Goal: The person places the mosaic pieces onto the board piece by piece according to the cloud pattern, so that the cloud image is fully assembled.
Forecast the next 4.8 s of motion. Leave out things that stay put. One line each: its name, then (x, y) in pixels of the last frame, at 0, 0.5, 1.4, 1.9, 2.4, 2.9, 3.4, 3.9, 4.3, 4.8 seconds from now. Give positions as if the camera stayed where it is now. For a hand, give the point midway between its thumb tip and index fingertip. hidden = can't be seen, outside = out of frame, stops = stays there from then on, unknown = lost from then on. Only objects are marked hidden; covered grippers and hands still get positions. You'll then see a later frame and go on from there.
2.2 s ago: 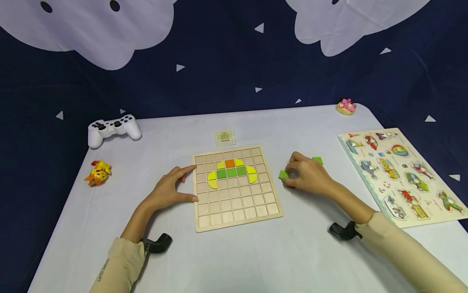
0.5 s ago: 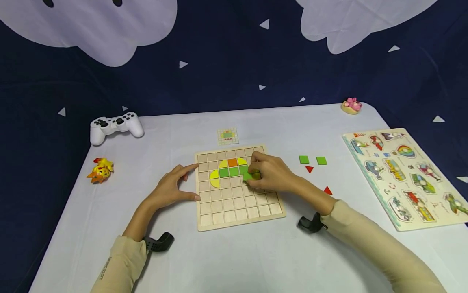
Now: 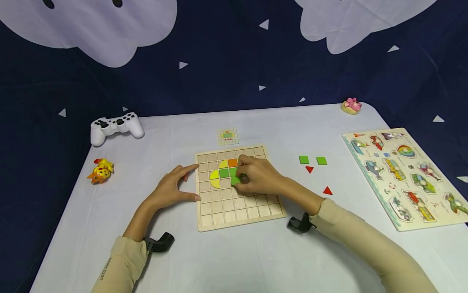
green square tile: (235, 181) (228, 182) stops
green square tile: (303, 160) (303, 160) (303, 160) (303, 160) (304, 159) (304, 159) (303, 159) (292, 159) (280, 161) (263, 166)
right hand: (238, 183) (230, 184) (226, 184) (251, 177) (287, 164) (305, 161) (304, 161) (294, 161) (281, 162) (263, 168)

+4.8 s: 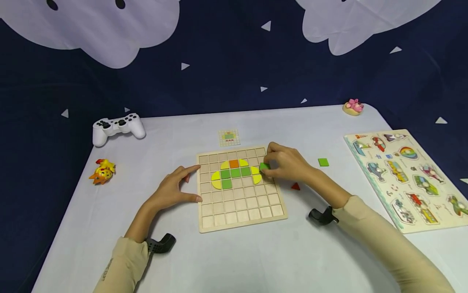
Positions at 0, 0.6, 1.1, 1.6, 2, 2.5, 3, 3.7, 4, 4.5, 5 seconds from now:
green square tile: (264, 167) (251, 174) (240, 180) stops
green square tile: (323, 162) (323, 162) (323, 162) (323, 162) (323, 162) (323, 162) (323, 162) (323, 162) (320, 164) (302, 164) (279, 168)
right hand: (265, 169) (251, 176) (241, 182) (237, 183) (237, 184) (275, 173) (312, 165) (326, 164) (323, 167) (305, 167) (282, 170)

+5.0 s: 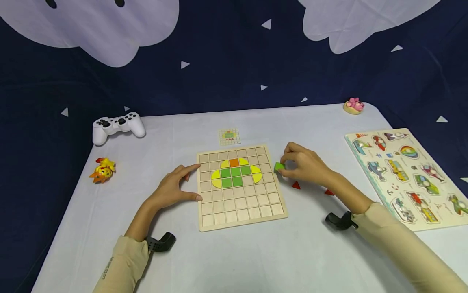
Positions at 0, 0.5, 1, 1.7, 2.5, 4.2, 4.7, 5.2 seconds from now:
green square tile: (279, 167) (258, 173) (249, 178) stops
red triangle tile: (296, 186) (296, 186) (296, 186) (296, 186) (296, 186) (250, 188) (241, 191) (230, 193)
right hand: (282, 169) (260, 175) (251, 180) (251, 178) (293, 181) (251, 189) (242, 192) (232, 195)

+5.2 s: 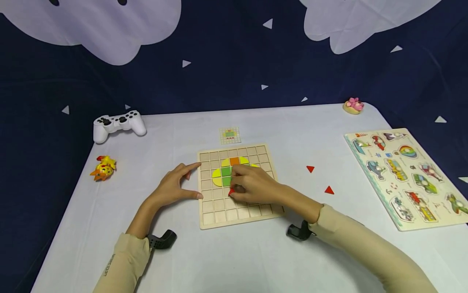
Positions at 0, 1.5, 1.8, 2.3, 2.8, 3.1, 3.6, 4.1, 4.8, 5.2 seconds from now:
red triangle tile: (310, 168) (310, 168) (310, 168) (310, 168) (312, 169) (313, 169) (310, 170) (287, 174) (260, 183) (252, 186)
right hand: (233, 193) (254, 182) (280, 174) (311, 169) (312, 170) (314, 171) (311, 171) (290, 176) (262, 184) (253, 187)

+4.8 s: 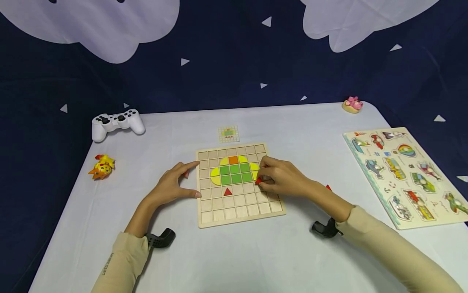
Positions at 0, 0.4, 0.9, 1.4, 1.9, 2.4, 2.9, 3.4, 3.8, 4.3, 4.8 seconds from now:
red triangle tile: (259, 181) (250, 185) (240, 189) stops
red triangle tile: (328, 188) (328, 188) (328, 188) (328, 188) (328, 188) (328, 188) (328, 188) (329, 188) (329, 189) (329, 188) (312, 184)
right hand: (261, 183) (251, 186) (242, 190) (237, 191) (237, 191) (255, 185) (288, 182) (313, 184) (326, 188) (330, 190) (313, 187)

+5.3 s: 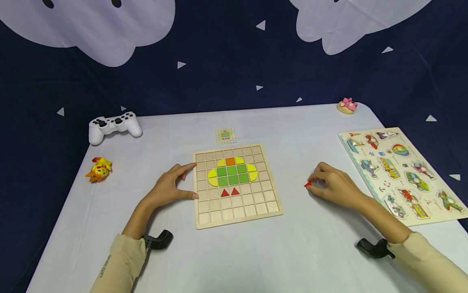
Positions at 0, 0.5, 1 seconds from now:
red triangle tile: (309, 185) (293, 183) hidden
right hand: (309, 187) (293, 184) unknown

